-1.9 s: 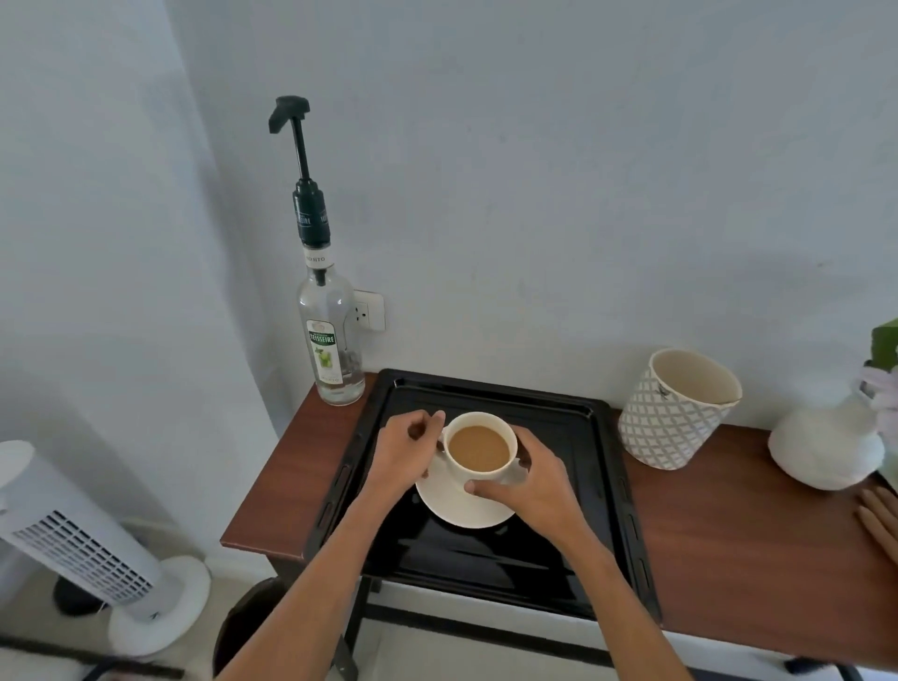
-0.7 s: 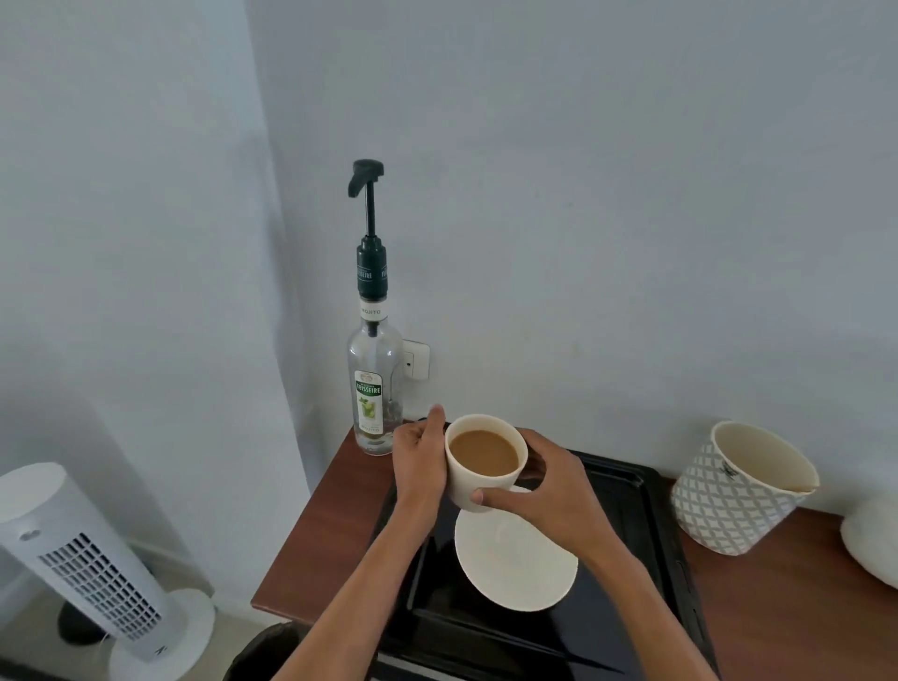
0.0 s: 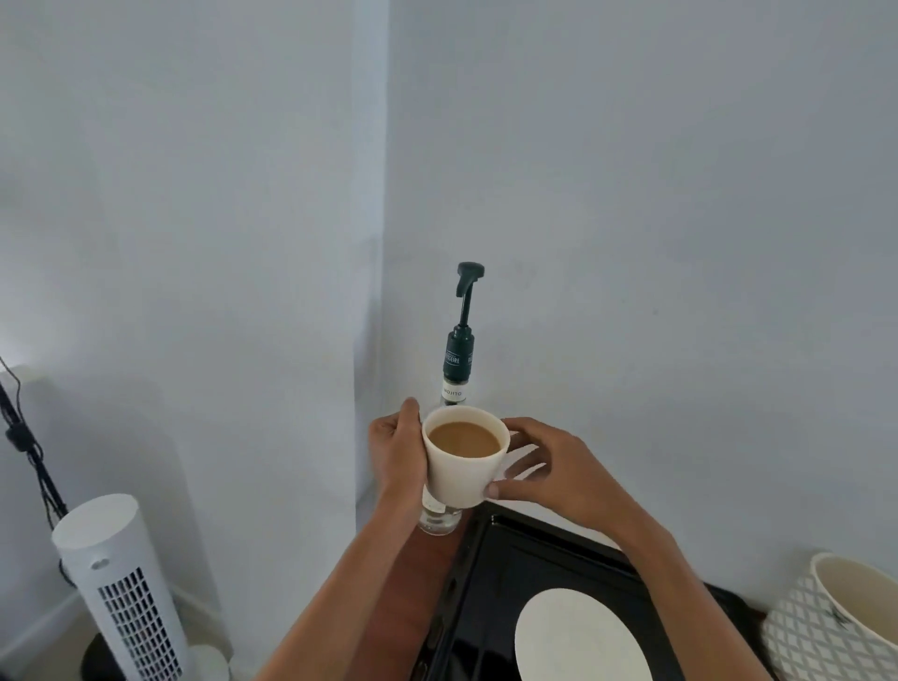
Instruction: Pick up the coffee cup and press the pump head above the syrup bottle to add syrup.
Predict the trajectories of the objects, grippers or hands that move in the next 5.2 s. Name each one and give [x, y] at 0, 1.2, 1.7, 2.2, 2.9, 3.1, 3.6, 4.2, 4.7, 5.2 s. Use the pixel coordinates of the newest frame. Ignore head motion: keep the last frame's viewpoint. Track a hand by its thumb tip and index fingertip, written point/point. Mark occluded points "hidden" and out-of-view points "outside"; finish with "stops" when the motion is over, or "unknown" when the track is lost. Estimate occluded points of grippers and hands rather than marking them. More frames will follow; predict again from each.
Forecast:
white coffee cup: [464, 454] [451, 361] [453, 365] [460, 358] [455, 367] [453, 365] [456, 360] [457, 356] [453, 361] [447, 357]
dark green syrup pump head: [469, 274] [467, 281] [467, 288] [469, 295] [467, 281] [468, 282] [468, 287] [466, 292] [470, 290] [469, 279]
left hand: [414, 408]/[407, 442] [397, 318]/[392, 346] [401, 323]/[389, 350] [406, 318]/[395, 341] [404, 328]/[399, 354] [401, 326]/[392, 350] [403, 321]/[395, 345] [406, 317]/[396, 342] [402, 321]/[396, 346] [396, 319]/[388, 341]
right hand: [483, 492]/[487, 431] [424, 236]/[439, 318] [427, 242]/[444, 318] [426, 243]/[447, 317] [419, 228]/[443, 318] [417, 231]/[443, 319] [420, 228]/[441, 317] [424, 230]/[444, 316] [422, 228]/[442, 321] [425, 219]/[441, 315]

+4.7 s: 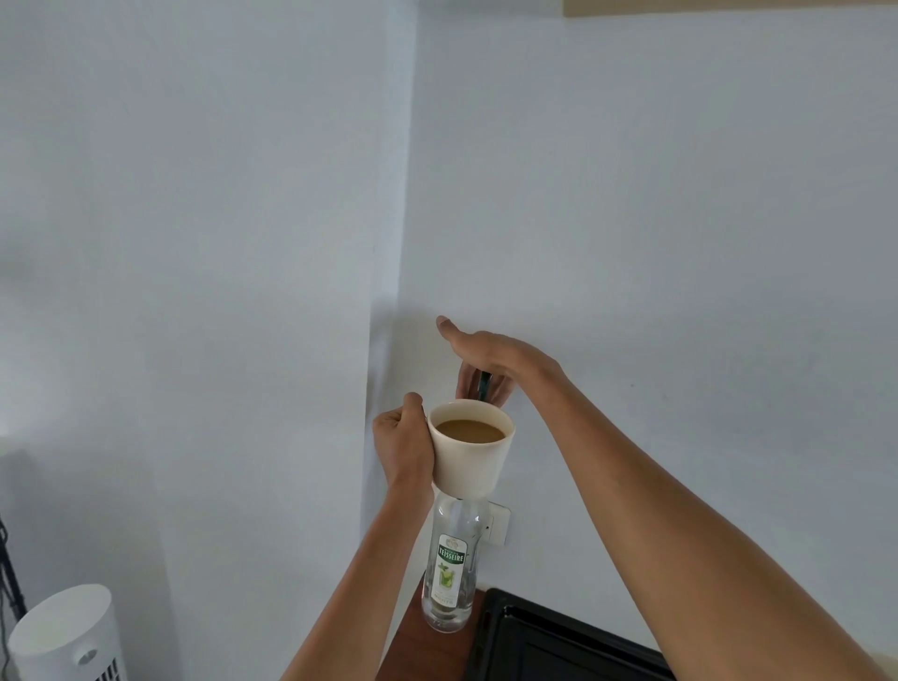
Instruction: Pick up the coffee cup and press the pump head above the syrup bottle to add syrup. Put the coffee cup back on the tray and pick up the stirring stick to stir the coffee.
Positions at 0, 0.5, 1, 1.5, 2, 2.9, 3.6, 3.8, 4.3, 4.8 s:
white coffee cup: [470, 447] [464, 443] [468, 440] [477, 442] [470, 442] [474, 470] [561, 593] [590, 649] outside outside
left hand: [418, 405]/[414, 433] [412, 402]/[405, 428] [417, 400]/[408, 426] [424, 400]/[417, 427] [422, 401]/[410, 427] [423, 426]/[416, 454] [496, 514]/[511, 554] [522, 559]/[528, 606] [569, 657]/outside [571, 674]/outside
right hand: [437, 315]/[456, 402] [440, 306]/[454, 396] [441, 312]/[458, 394] [444, 316]/[463, 394] [440, 318]/[462, 392] [514, 317]/[503, 354] [563, 621]/[566, 563] outside/[598, 616] outside outside

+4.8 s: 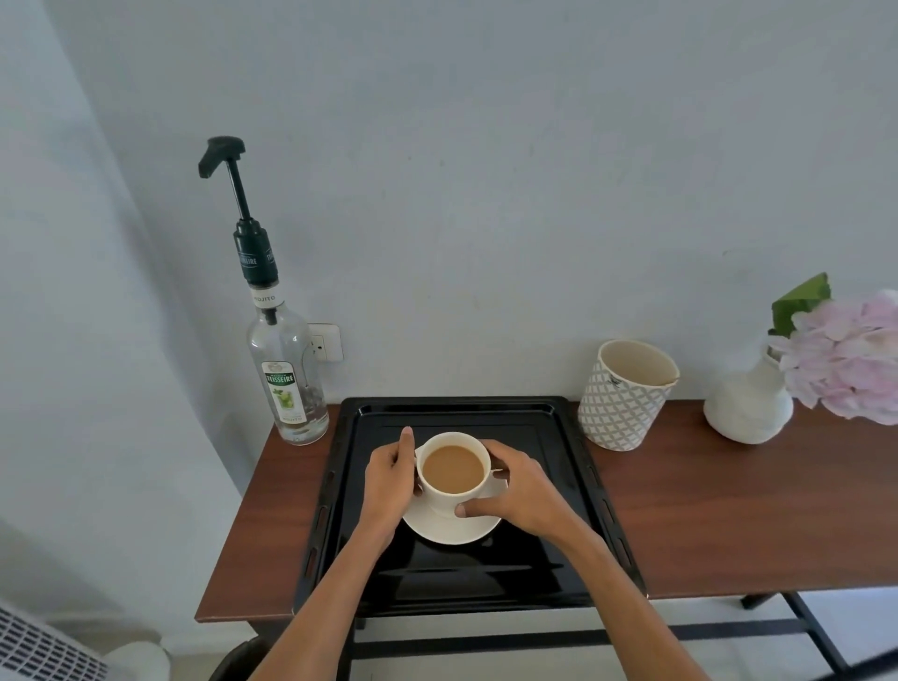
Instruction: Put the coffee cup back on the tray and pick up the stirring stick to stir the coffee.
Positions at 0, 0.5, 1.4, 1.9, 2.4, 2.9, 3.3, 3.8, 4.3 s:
wooden stirring stick: hidden hidden [675, 381] [630, 334] [502, 424] [470, 441] [470, 439] [472, 422] [471, 423]
right hand: [454, 515]/[462, 449] [604, 398]/[601, 386] [661, 371]/[656, 367] [651, 301]/[644, 300] [539, 367]/[528, 366] [472, 416]/[468, 415] [463, 440]/[462, 449] [465, 418]/[461, 430] [468, 413]/[461, 428]

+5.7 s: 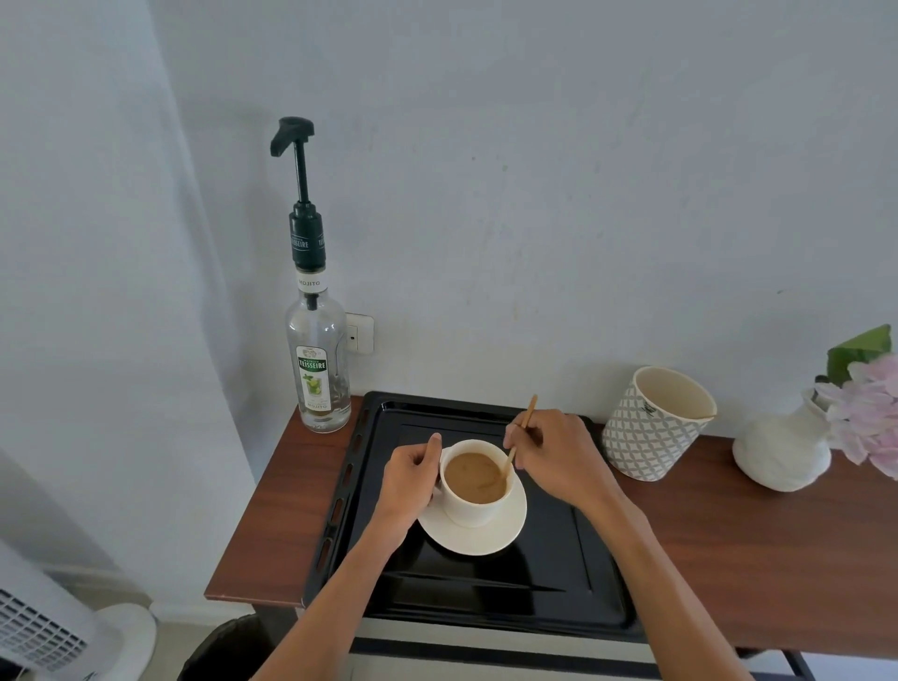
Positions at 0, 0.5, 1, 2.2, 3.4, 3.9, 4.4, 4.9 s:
wooden stirring stick: [519, 437] [519, 439] [520, 443] [490, 430] [494, 445] [486, 439] [494, 433] [531, 428]
right hand: [513, 425]/[505, 449] [515, 429]/[505, 456] [517, 432]/[506, 456] [488, 424]/[476, 443] [489, 438]/[480, 460] [481, 431]/[471, 454] [490, 426]/[478, 445] [539, 413]/[522, 428]

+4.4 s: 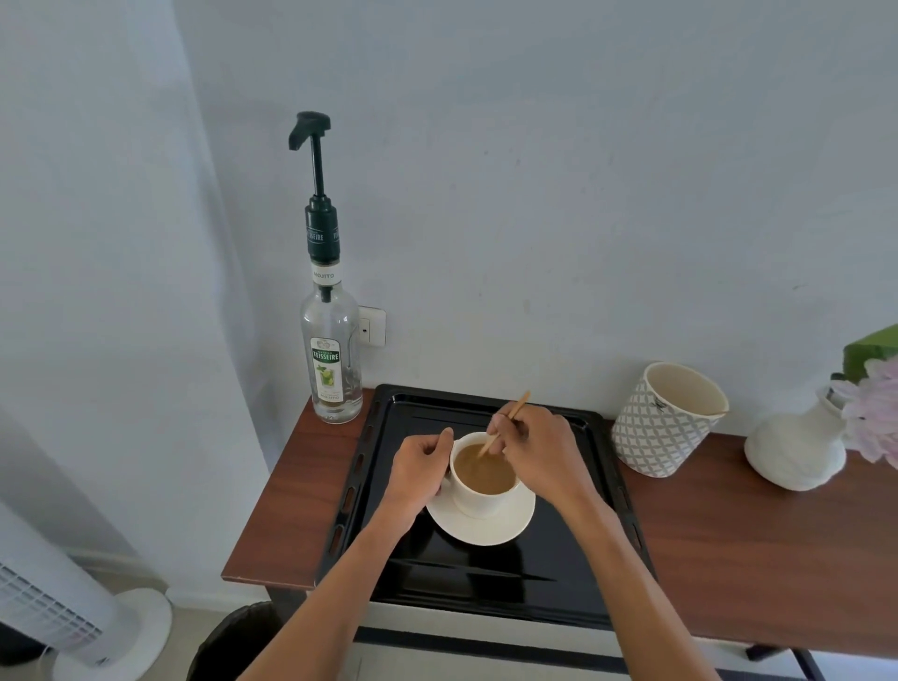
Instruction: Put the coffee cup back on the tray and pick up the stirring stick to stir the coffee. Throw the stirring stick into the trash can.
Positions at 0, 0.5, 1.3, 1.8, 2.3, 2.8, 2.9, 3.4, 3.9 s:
wooden stirring stick: [504, 425] [541, 420] [442, 434] [225, 480] [203, 530] [241, 598] [246, 607] [246, 626] hidden
left hand: [449, 431]/[442, 473] [441, 427]/[439, 458] [243, 447]/[247, 460] [64, 447]/[47, 401] [171, 465]/[153, 415] [212, 472]/[171, 430] [212, 470]/[171, 429] [218, 477]/[178, 430] [218, 477]/[183, 431]
right hand: [501, 418]/[488, 437] [549, 405]/[532, 420] [469, 420]/[443, 430] [245, 469]/[221, 478] [213, 522]/[203, 527] [249, 587]/[238, 596] [250, 598]/[243, 607] [247, 618]/[244, 623] [238, 637]/[252, 627]

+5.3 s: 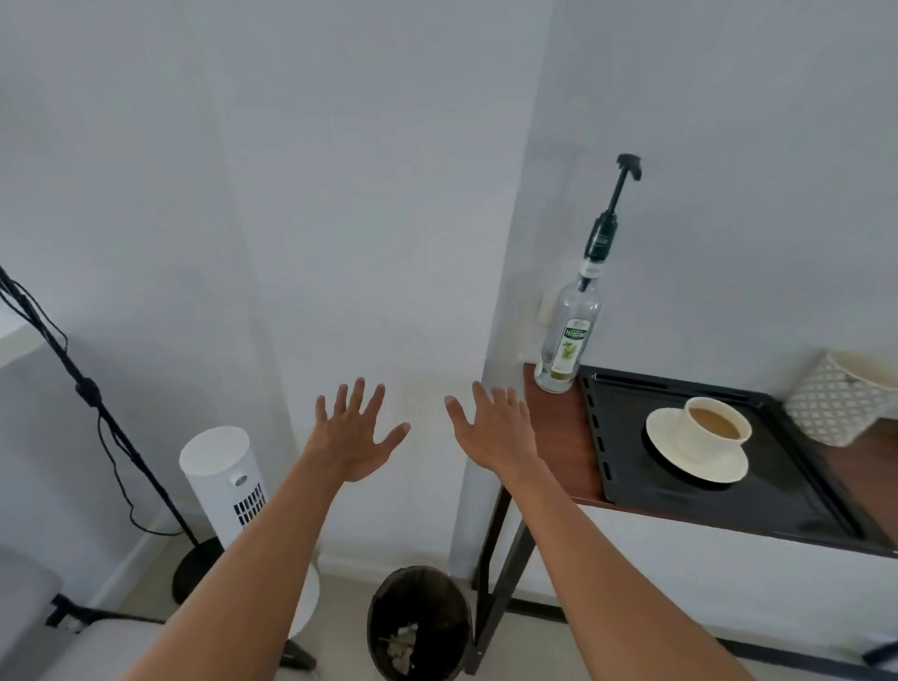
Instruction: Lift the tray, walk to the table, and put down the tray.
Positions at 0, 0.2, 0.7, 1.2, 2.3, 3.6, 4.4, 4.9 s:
white coffee cup: [711, 428] [711, 428] [711, 428] [711, 428] [711, 428] [709, 462] [634, 523] [500, 657]
black tray: [709, 454] [709, 454] [709, 454] [709, 454] [673, 467] [687, 493] [617, 546] [500, 663]
white saucer: [695, 448] [695, 448] [695, 448] [695, 448] [695, 448] [703, 489] [630, 554] outside
left hand: [405, 423]/[381, 380] [476, 422]/[450, 376] [653, 425]/[614, 379] [654, 401]/[622, 369] [607, 412]/[590, 384] [612, 444]/[593, 418] [517, 543]/[490, 508] outside
right hand: [451, 397]/[479, 380] [531, 398]/[552, 377] [729, 397]/[745, 380] [804, 405]/[808, 404] [797, 443]/[806, 423] [811, 451]/[808, 424] [732, 468]/[720, 433] [600, 516]/[582, 470]

